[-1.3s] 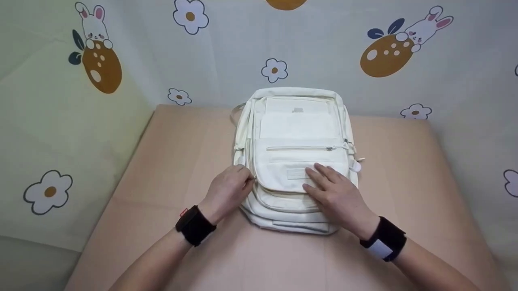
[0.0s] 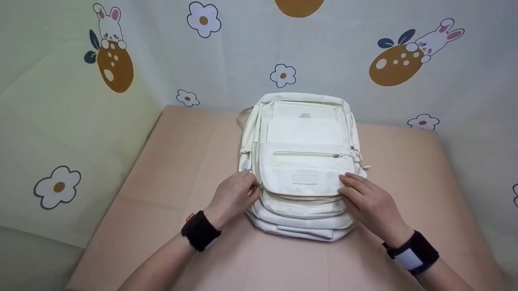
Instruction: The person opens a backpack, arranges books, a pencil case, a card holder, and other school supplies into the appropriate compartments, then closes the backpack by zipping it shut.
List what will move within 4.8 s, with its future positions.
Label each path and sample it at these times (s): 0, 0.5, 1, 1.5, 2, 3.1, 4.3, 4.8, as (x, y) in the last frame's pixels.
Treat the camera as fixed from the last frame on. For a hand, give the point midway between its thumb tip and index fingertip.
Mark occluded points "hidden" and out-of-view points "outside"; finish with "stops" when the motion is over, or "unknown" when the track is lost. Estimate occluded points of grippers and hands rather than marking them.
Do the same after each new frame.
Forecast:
zipper pull with white cord: (261, 186) (274, 197) (274, 197) (276, 198) (288, 201) (297, 201) (309, 206) (311, 203)
left hand: (254, 190) (267, 202) (267, 201) (269, 203) (280, 206) (289, 207) (284, 197) (282, 198)
right hand: (338, 196) (338, 197) (331, 196) (317, 195) (317, 196) (340, 195) (316, 211) (315, 208)

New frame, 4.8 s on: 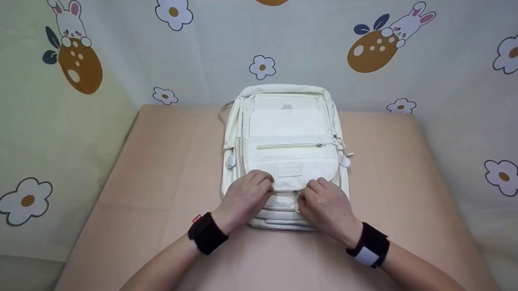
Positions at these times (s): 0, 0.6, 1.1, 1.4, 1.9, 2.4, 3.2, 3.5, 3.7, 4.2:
zipper pull with white cord: (298, 195) (322, 189) (320, 189) (320, 189) (338, 176) (339, 176) (340, 166) (339, 157) stops
left hand: (269, 192) (271, 190) (303, 191) (298, 187) (296, 189) (320, 184) (326, 179) (324, 181) (326, 180) (329, 172)
right hand: (302, 199) (327, 196) (321, 195) (320, 195) (340, 181) (339, 180) (340, 170) (338, 161) stops

